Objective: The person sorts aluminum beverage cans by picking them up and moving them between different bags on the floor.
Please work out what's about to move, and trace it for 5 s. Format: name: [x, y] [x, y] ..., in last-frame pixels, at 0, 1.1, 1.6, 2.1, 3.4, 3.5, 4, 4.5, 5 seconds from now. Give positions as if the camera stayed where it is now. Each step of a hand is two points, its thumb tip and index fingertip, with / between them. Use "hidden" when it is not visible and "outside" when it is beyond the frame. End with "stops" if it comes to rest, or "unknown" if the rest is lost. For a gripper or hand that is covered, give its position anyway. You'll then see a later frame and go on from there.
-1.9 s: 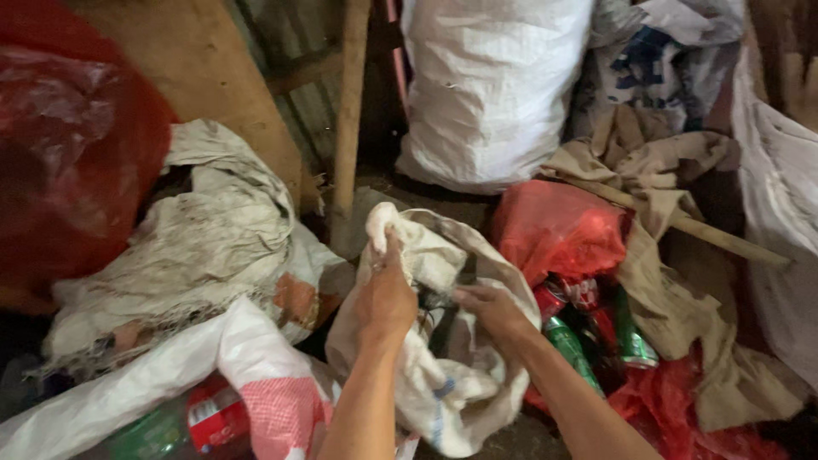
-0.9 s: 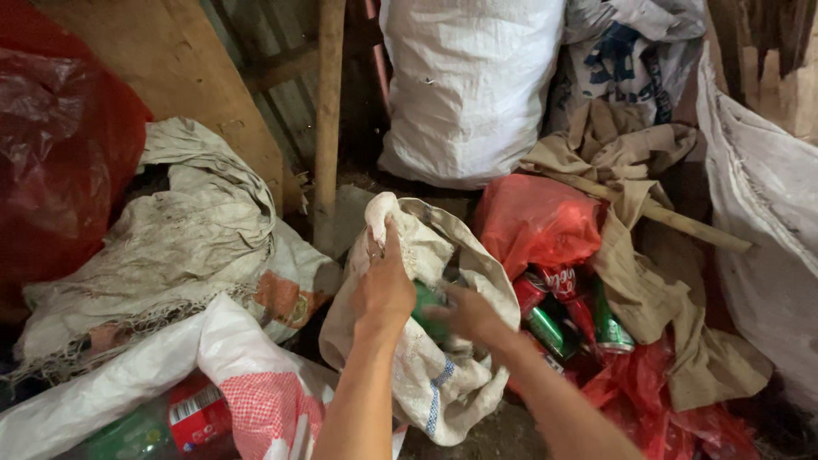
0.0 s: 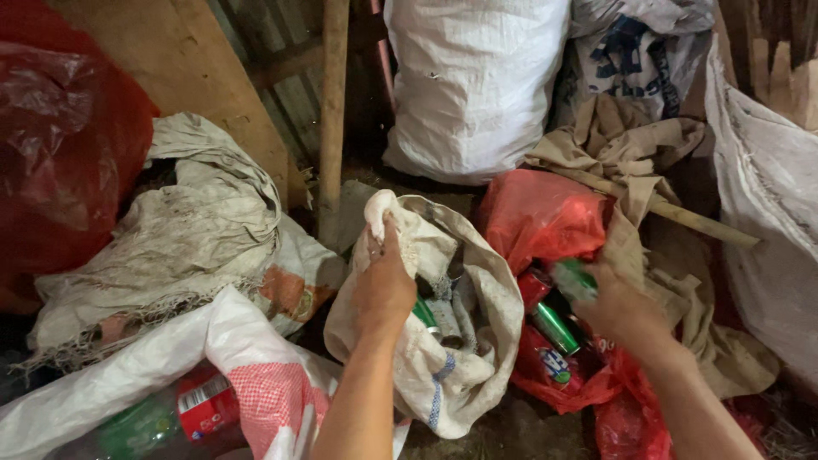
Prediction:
cream woven sack with blue stripe: [428, 313] [405, 282] [430, 295] [434, 296] [428, 292] [428, 296] [429, 297] [433, 294] [420, 304]
green Sprite can: [555, 327] hidden [544, 312] [546, 323] hidden hidden hidden hidden hidden
red Coca-Cola can: [572, 285] [572, 285] [572, 285] [572, 285] [572, 285] [572, 285] [555, 273] [575, 267] [447, 247]
left hand: [398, 278]/[383, 214] [373, 264]/[331, 209] [380, 274]/[352, 213] [385, 278]/[358, 214] [390, 276]/[368, 215] [390, 276]/[366, 213] [399, 271]/[375, 211] [386, 274]/[357, 214] [380, 277]/[343, 219]
right hand: [577, 308]/[588, 267] [458, 230]/[455, 223] [547, 311]/[552, 301] [537, 352]/[565, 317] [401, 318]/[385, 306] [433, 306]/[423, 292] [547, 295]/[576, 250] [559, 276]/[588, 254] [468, 260]/[488, 238]

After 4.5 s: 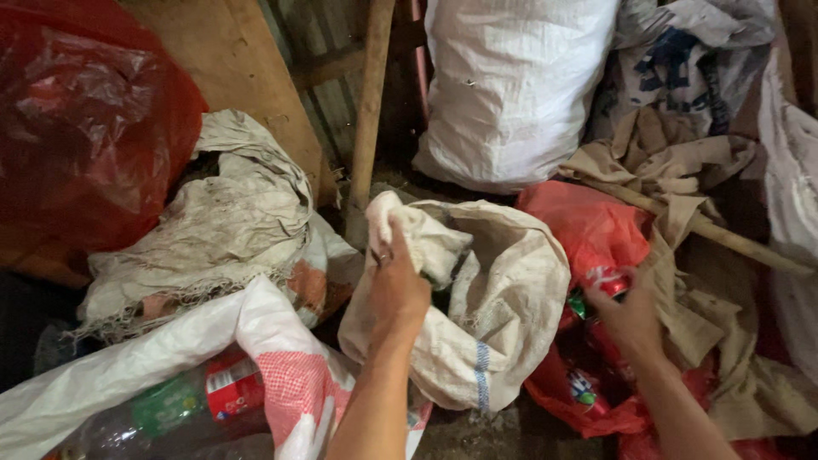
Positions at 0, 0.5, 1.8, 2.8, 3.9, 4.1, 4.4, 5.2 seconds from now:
cream woven sack with blue stripe: [458, 302] [446, 311] [376, 206] [429, 277] [412, 260] [397, 270] [406, 291] [405, 291]
red Coca-Cola can: [606, 285] [476, 255] hidden hidden hidden hidden hidden hidden
red Coca-Cola can: hidden hidden hidden [610, 347] [610, 347] [610, 347] [610, 347] [613, 319]
left hand: [412, 278]/[388, 217] [406, 280]/[374, 221] [290, 171]/[213, 140] [339, 267]/[315, 224] [300, 193]/[307, 170] [302, 201]/[303, 172] [414, 245]/[414, 227] [462, 283]/[452, 281]
right hand: [589, 293]/[620, 273] [496, 269]/[517, 249] [449, 135]/[455, 133] [528, 234]/[535, 229] [508, 213]/[507, 202] [467, 237]/[463, 226] [473, 265]/[470, 246] [589, 328]/[616, 304]

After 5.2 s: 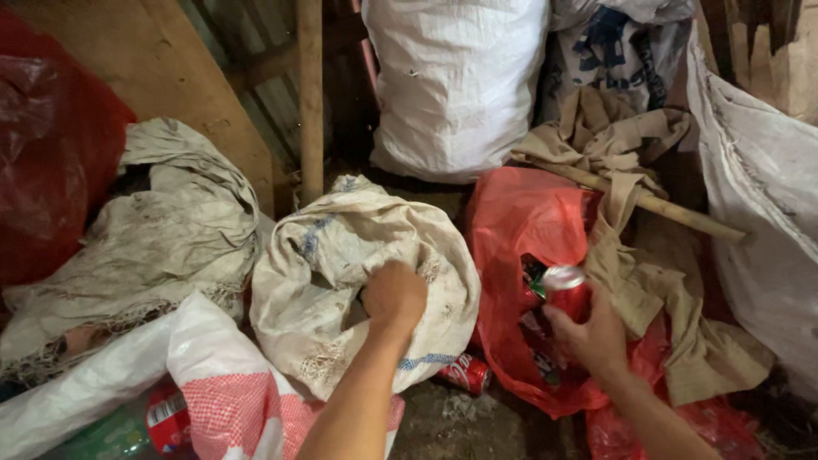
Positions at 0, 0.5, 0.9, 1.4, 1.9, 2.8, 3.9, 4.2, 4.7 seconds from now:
cream woven sack with blue stripe: [364, 291] [372, 294] [391, 280] [393, 282] [386, 282] [386, 282] [385, 295] [354, 252] [357, 255]
red Coca-Cola can: [566, 300] [383, 279] [402, 277] [417, 294] [417, 294] hidden hidden hidden hidden
red Fanta can: [543, 358] [543, 358] [543, 358] [543, 358] [519, 349] [561, 318] [295, 304] stops
red Coca-Cola can: [463, 372] [463, 372] [463, 372] [463, 372] [463, 372] [475, 387] [366, 274] stops
left hand: [419, 279]/[409, 278] [430, 379]/[424, 318] [389, 307]/[365, 255] [392, 277]/[371, 247] [480, 322]/[480, 319] [498, 401]/[501, 367] [338, 284]/[301, 253] [291, 230]/[273, 206] [276, 229]/[266, 210]
right hand: [546, 310]/[571, 284] [380, 251]/[378, 266] [407, 260]/[417, 253] [527, 293]/[523, 288] [519, 367]/[533, 333] [553, 330]/[563, 305] [436, 328]/[467, 297] [413, 247]/[410, 246] [408, 221]/[415, 209]

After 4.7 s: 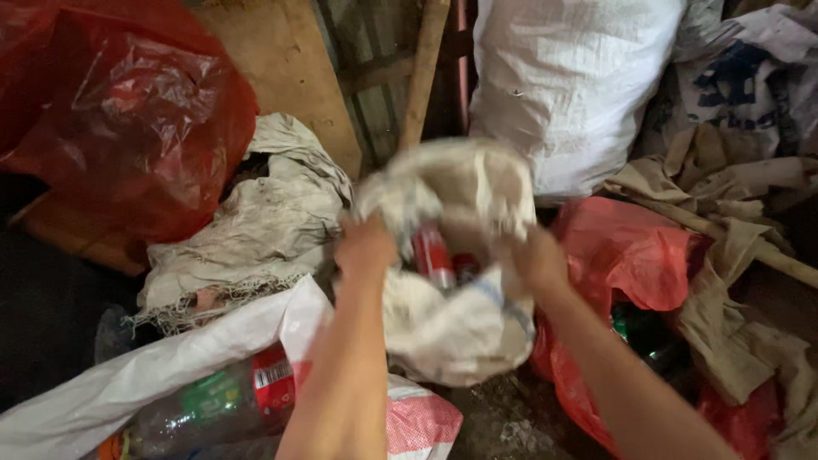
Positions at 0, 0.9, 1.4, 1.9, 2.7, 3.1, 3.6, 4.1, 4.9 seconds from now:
cream woven sack with blue stripe: [445, 262] [454, 307] [454, 289] stops
red plastic bag of cans: [616, 313] [616, 313] [616, 313] [616, 313] [632, 334] [651, 339] [666, 337] [662, 336] [653, 355]
pair of green Sprite cans: hidden hidden hidden hidden hidden hidden [639, 342] [647, 349] [751, 335]
beige cloth: [722, 281] [722, 281] [744, 313] [770, 311] [772, 285] [775, 274] [801, 279] [772, 274] [772, 274]
left hand: [382, 227]/[373, 209] [564, 262]/[544, 236] [681, 327]/[678, 300] [641, 293]/[661, 250] [621, 233]/[626, 230] [657, 218]/[640, 226] [640, 217]/[635, 188] [662, 243]/[666, 214] [607, 273]/[594, 221]
right hand: [506, 237]/[512, 226] [640, 332]/[637, 315] [722, 346]/[722, 325] [736, 377]/[742, 346] [746, 352]/[768, 329] [770, 336]/[801, 327] [771, 340]/[811, 313] [627, 366]/[657, 334] [795, 357]/[716, 332]

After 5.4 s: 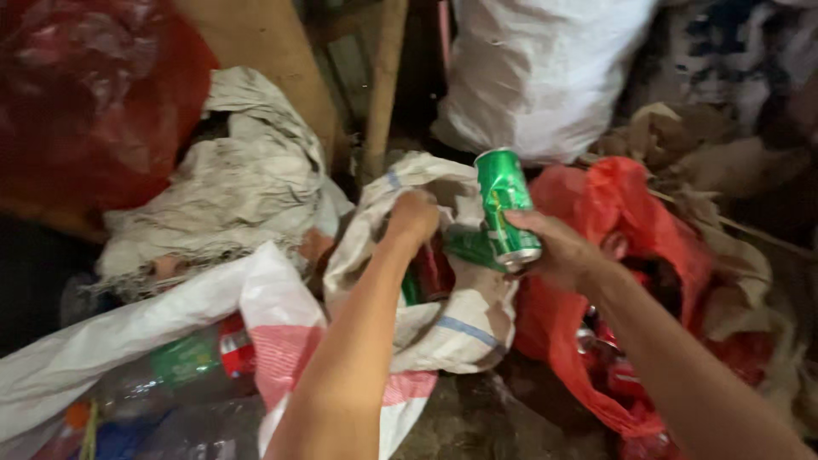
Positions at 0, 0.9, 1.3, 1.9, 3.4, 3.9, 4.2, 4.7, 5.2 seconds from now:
cream woven sack with blue stripe: [424, 266] [440, 246] [435, 252] [428, 260] stops
pair of green Sprite cans: [498, 217] [426, 241] [439, 273] stops
red Coca-Cola can: hidden [621, 309] [621, 309] [627, 285] [446, 209] [415, 213] [427, 208] [427, 204] [431, 219]
red Fanta can: hidden hidden hidden hidden hidden hidden [612, 283] [617, 170] [423, 195]
left hand: [432, 212]/[432, 205] [435, 197]/[400, 158] [455, 194]/[441, 167] [594, 251]/[605, 227] [448, 251]/[426, 235] [427, 237]/[381, 207] [452, 246]/[413, 197] [445, 216]/[438, 207] [451, 197]/[441, 196]
right hand: [514, 216]/[494, 226] [426, 290]/[422, 240] [540, 270]/[535, 266] [590, 314]/[618, 282] [598, 290]/[597, 289] [585, 297]/[590, 291] [600, 293]/[623, 276] [659, 179]/[666, 163] [466, 232]/[470, 219]

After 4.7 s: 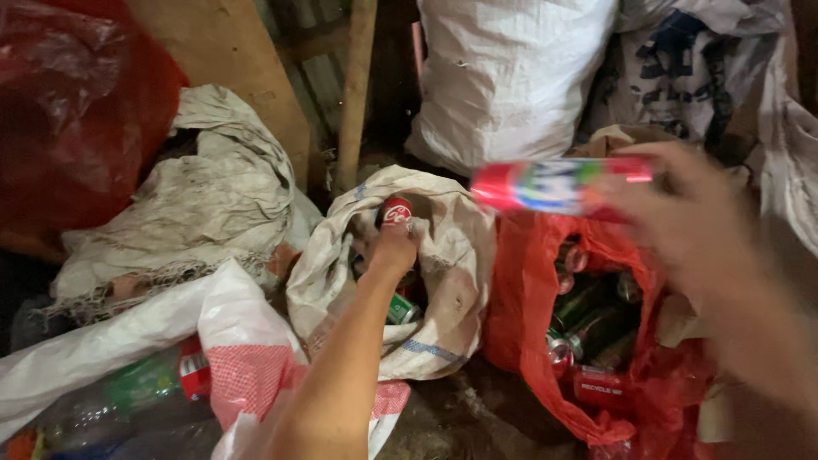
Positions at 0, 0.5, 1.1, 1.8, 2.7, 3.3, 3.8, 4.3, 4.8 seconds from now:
cream woven sack with blue stripe: [390, 275] [390, 275] [413, 253] [416, 276] stops
red Coca-Cola can: [396, 217] [401, 234] [408, 253] stops
red Fanta can: [562, 187] [388, 209] [447, 245] hidden hidden hidden hidden hidden hidden
red Coca-Cola can with recycle label: [603, 388] [603, 388] [603, 388] [603, 388] [624, 382] [627, 274] [436, 245] [424, 262] [433, 271]
green Sprite can: hidden hidden hidden [582, 321] [587, 304] [476, 209] [394, 232] [379, 232] [383, 252]
left hand: [413, 229]/[407, 220] [414, 211]/[406, 210] [453, 264]/[440, 225] [605, 273]/[609, 273] [579, 335]/[583, 321] [478, 162]/[466, 159] [398, 244]/[365, 214] [388, 249]/[363, 241] [356, 252]/[356, 253]
right hand: [597, 195]/[606, 180] [431, 245]/[435, 232] [501, 249]/[498, 218] [589, 349]/[584, 338] [623, 399]/[627, 360] [621, 244]/[586, 227] [423, 244]/[446, 213] [429, 276]/[441, 240] [465, 280]/[463, 269]

